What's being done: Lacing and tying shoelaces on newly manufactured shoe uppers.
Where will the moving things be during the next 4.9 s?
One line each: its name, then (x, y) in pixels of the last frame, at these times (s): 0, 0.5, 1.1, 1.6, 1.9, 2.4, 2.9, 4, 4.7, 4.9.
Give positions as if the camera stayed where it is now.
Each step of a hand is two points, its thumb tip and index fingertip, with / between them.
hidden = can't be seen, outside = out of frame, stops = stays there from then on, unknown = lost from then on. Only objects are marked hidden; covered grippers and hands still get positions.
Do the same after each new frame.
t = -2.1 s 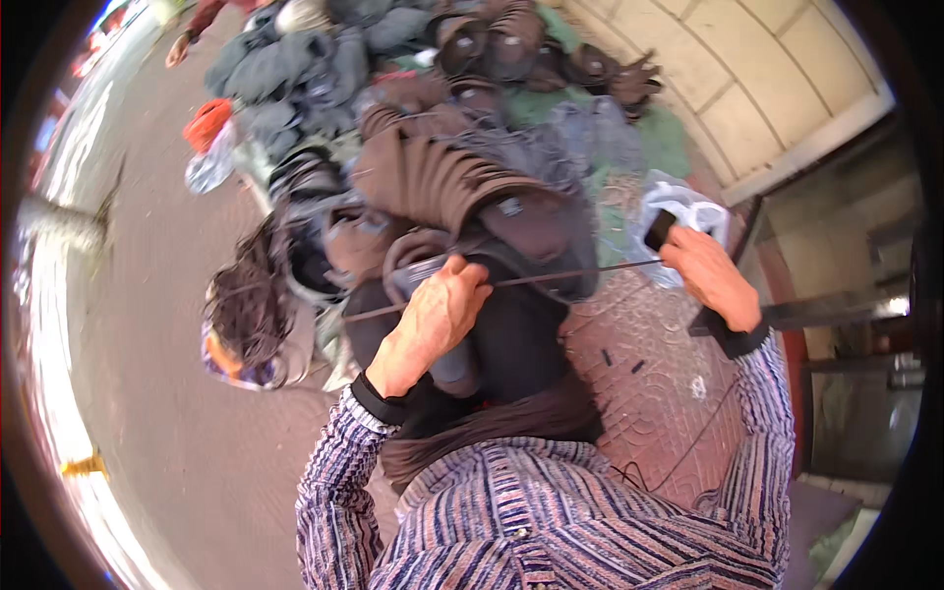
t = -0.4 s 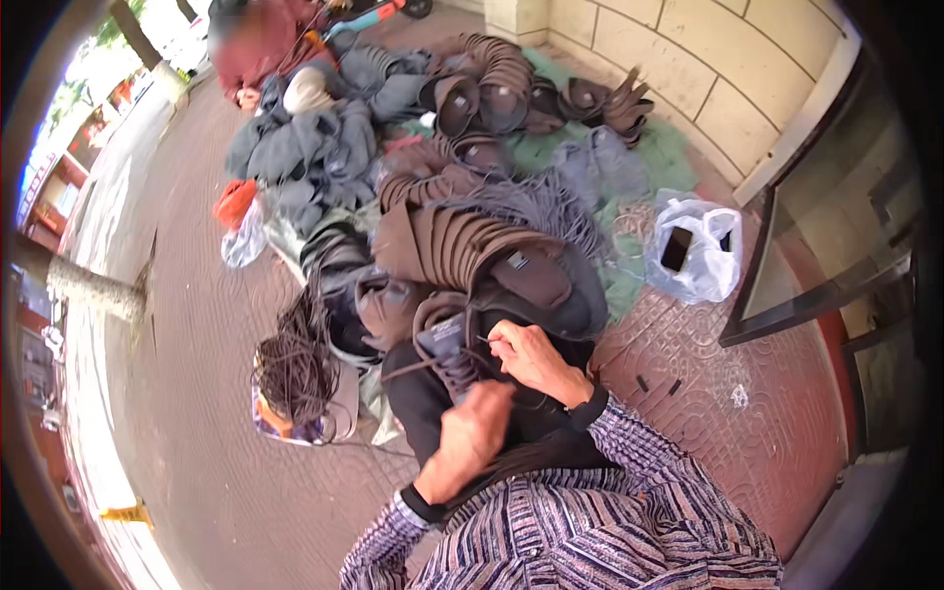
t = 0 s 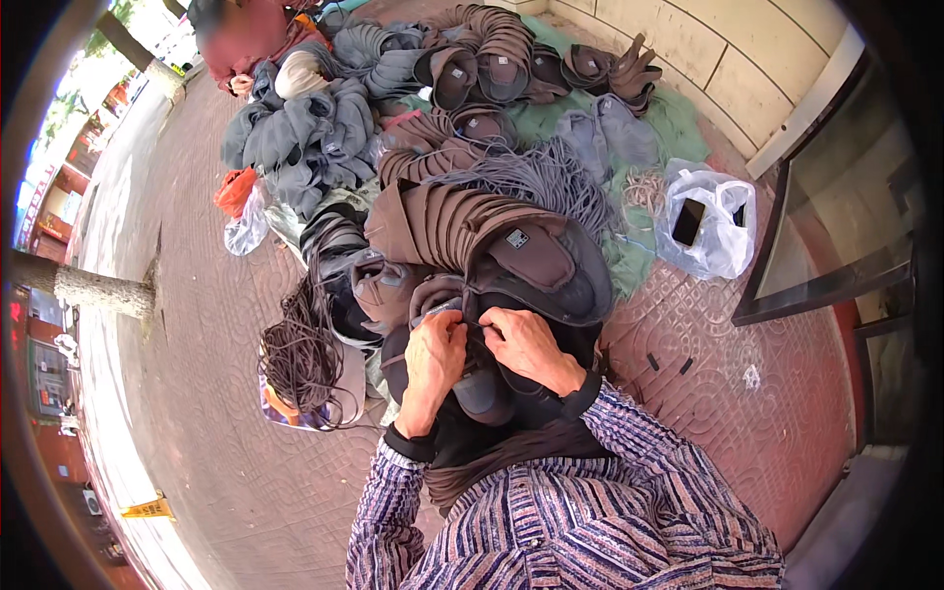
brown and blue shoe upper: (463, 354) (464, 351) (462, 351) (456, 320) stops
bundle of gray shoelaces: (531, 180) (531, 180) (531, 180) (531, 180) (531, 180) (531, 180) (534, 185) (607, 49) (625, 41) (610, 22)
left hand: (460, 327)/(456, 314) (455, 319)/(458, 310) (464, 331)/(466, 322) (329, 306)/(330, 286) (344, 406)/(337, 396) (341, 396)/(337, 387) (328, 425)/(325, 415) (399, 454)/(399, 450) (393, 427)/(397, 422) (397, 418)/(401, 413)
right hand: (488, 329)/(487, 321) (483, 325)/(482, 324) (485, 326)/(492, 322) (595, 184)/(593, 185) (532, 217)/(566, 228) (536, 227)/(554, 212) (512, 217)/(553, 205) (658, 45)/(651, 32) outside outside

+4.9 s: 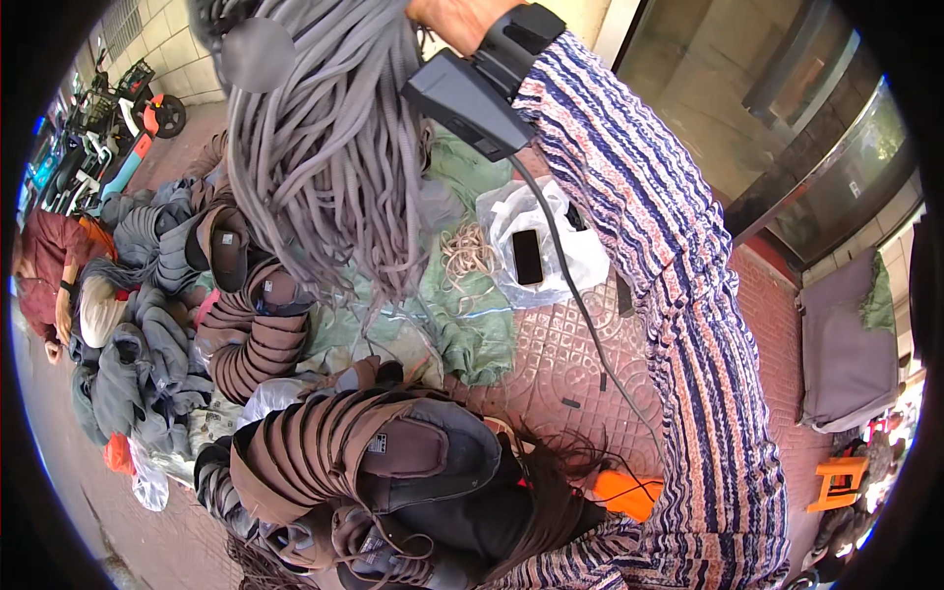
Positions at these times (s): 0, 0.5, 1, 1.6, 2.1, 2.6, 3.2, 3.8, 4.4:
bundle of gray shoelaces: (332, 140) (302, 198) (351, 301) stops
bundle of beige shoelaces: hidden hidden (474, 250) (471, 262) (580, 303) (650, 234) (673, 217) (686, 51) (536, 236)
left hand: (396, 588)/(395, 582) (371, 558)/(371, 551) (356, 523)/(356, 518) (345, 537)/(346, 532) (395, 518)/(398, 512) (429, 485)/(431, 477) (426, 492)/(428, 483) (399, 449)/(402, 439) (373, 400)/(376, 390)
right hand: outside (289, 163)/(282, 145) (458, 254)/(454, 247) (480, 275)/(480, 275) (610, 273)/(594, 268) (702, 195)/(696, 196) (738, 164)/(732, 162) outside (562, 304)/(558, 293)

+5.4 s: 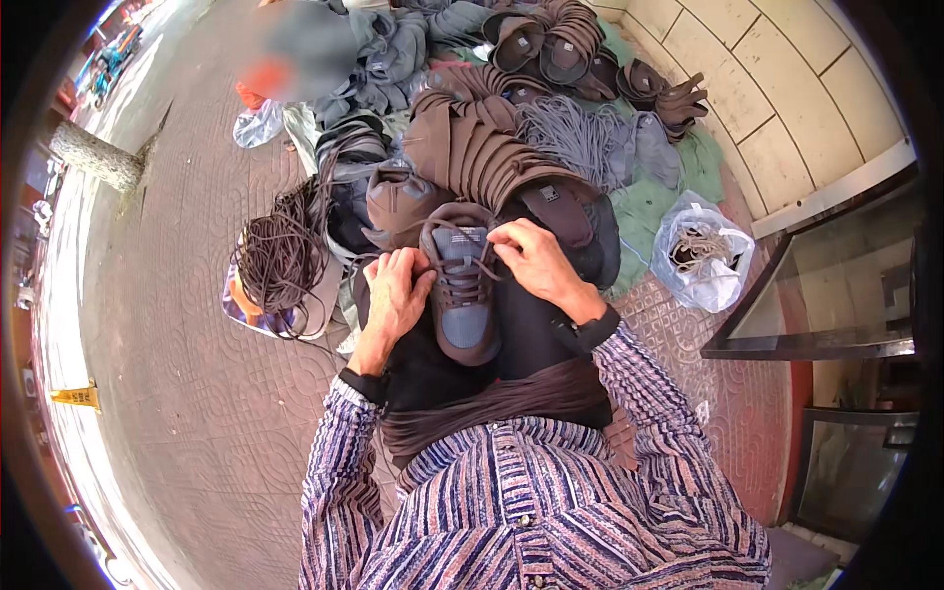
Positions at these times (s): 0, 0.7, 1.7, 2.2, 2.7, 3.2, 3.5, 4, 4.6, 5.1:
brown shoelace: (465, 276) (458, 273) (437, 318) (447, 293) (451, 289) (456, 291) (459, 277) (488, 237) (461, 215) (459, 215)
left hand: (431, 273)/(423, 264) (399, 285)/(395, 286) (363, 272)/(370, 261) (427, 274)/(426, 276) (423, 272)/(422, 267) (434, 267)/(434, 271) (400, 282)/(414, 265) (443, 218)/(444, 216) (456, 96)/(465, 115) (444, 135)/(457, 160)
right hand: (499, 246)/(495, 239) (446, 132)/(448, 145) (408, 387)/(407, 379) (453, 257)/(453, 252) (448, 251)/(443, 248) (447, 258)/(447, 262) (497, 177)/(495, 185) (636, 159)/(626, 160) (480, 101)/(483, 86) (447, 146)/(442, 128)

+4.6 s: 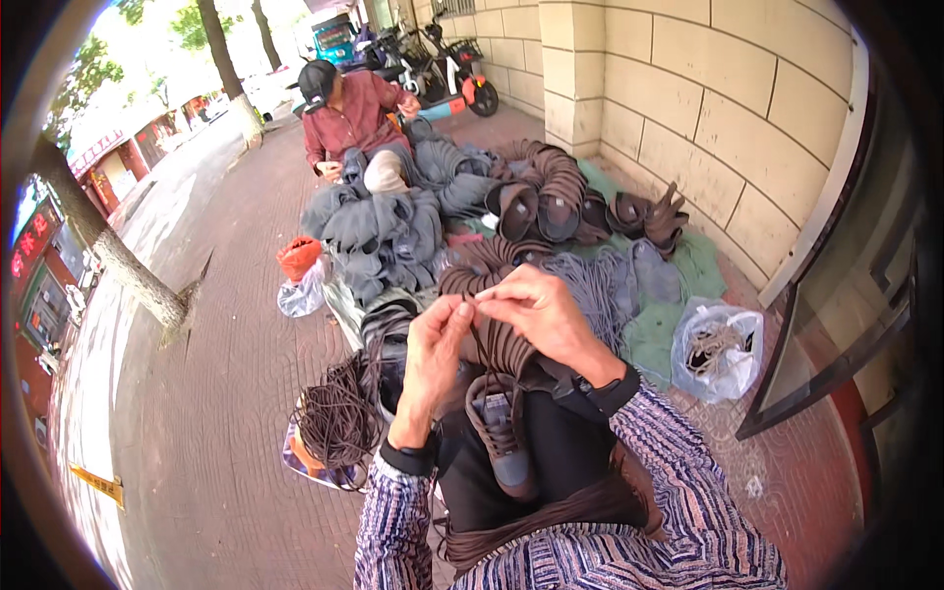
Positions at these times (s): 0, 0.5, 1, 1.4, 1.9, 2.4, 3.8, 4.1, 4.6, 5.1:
brown shoelace: (487, 383) (483, 389) (502, 392) (511, 409) (501, 410) (504, 412) (511, 398) (518, 393) (499, 423) (501, 429)
left hand: (469, 305)/(478, 316) (466, 335)/(477, 350) (496, 370)/(514, 374) (519, 393)/(525, 396) (498, 381)/(502, 385) (495, 384)/(500, 389) (511, 388)/(517, 393) (521, 400)/(522, 403) (484, 389)/(472, 385) (485, 406)/(478, 388)
right hand: (485, 307)/(486, 294) (468, 346)/(463, 333) (530, 299)/(536, 296) (523, 384)/(531, 385) (512, 384)/(501, 363) (523, 391)/(521, 388) (519, 389)/(521, 372) (530, 372)/(545, 352) (525, 371)/(517, 371) (511, 379)/(509, 375)

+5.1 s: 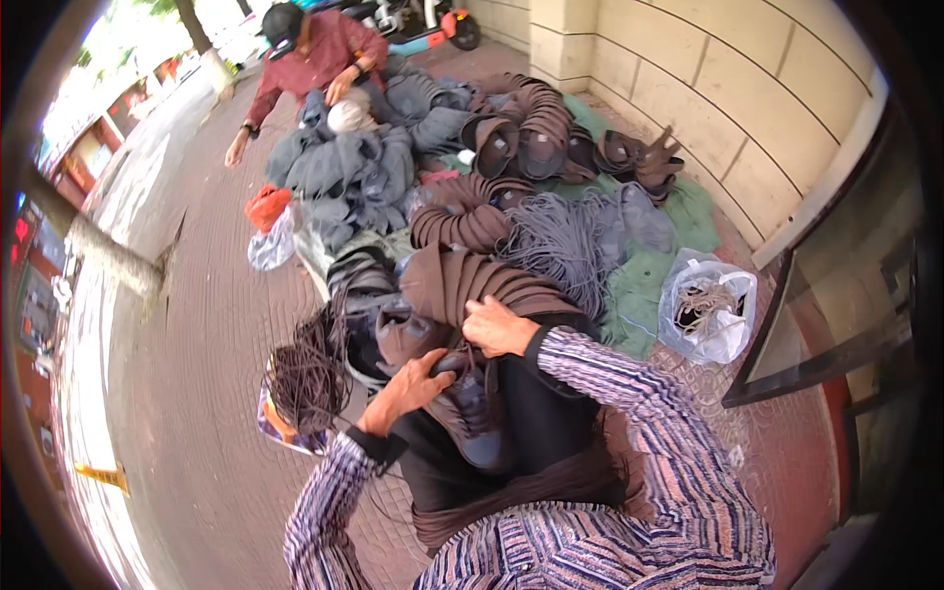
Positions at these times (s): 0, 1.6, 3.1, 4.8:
brown and blue shoe upper: (469, 406) (452, 425) (382, 373) (382, 373)
brown and blue shoe upper: (561, 336) (561, 336) (401, 455) (445, 440)
left hand: (450, 376)/(443, 353) (423, 371)/(431, 343) (379, 472)/(382, 460) (425, 392)/(416, 373)
right hand: (480, 341)/(477, 337) (438, 361)/(428, 350) (459, 443)/(459, 441) (462, 410)/(447, 400)

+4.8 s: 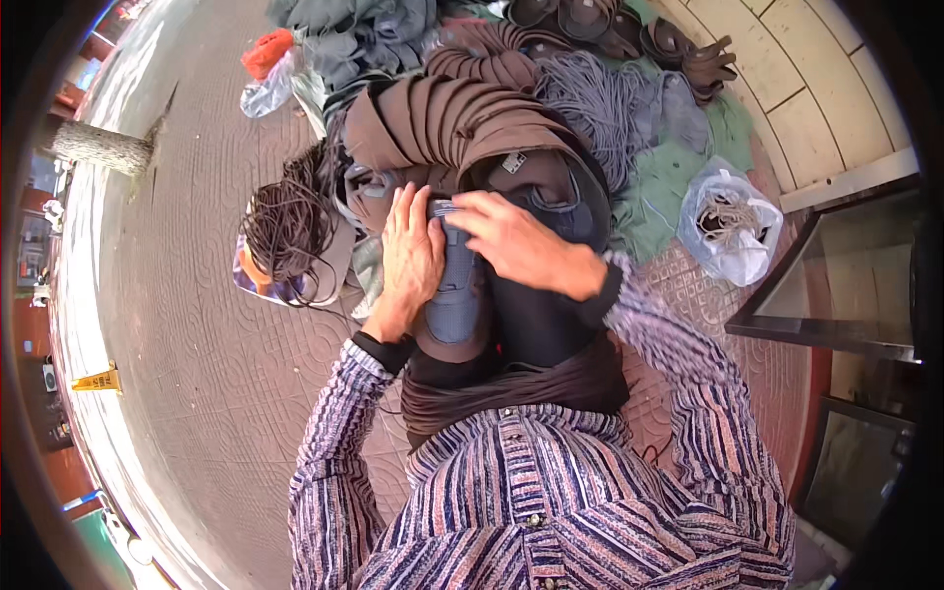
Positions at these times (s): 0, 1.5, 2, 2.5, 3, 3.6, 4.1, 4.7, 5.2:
brown and blue shoe upper: (450, 280) (447, 267) stops
brown shoelace: hidden (479, 338) (471, 366) (454, 286) stops
left hand: (434, 220)/(426, 196) (201, 393)/(203, 385) (298, 426)/(294, 428) (438, 287)/(436, 269) (439, 288)/(439, 269) (441, 289)/(440, 270) (442, 289)/(443, 269) (444, 294)/(443, 274) (444, 292)/(443, 277)
right hand: (476, 246)/(460, 230) (683, 262)/(678, 251) (657, 272)/(645, 270) (472, 296)/(472, 289) (472, 291)/(475, 285) (469, 290)/(474, 284) (466, 293)/(470, 285) (469, 282)/(467, 270) (467, 284)/(467, 268)

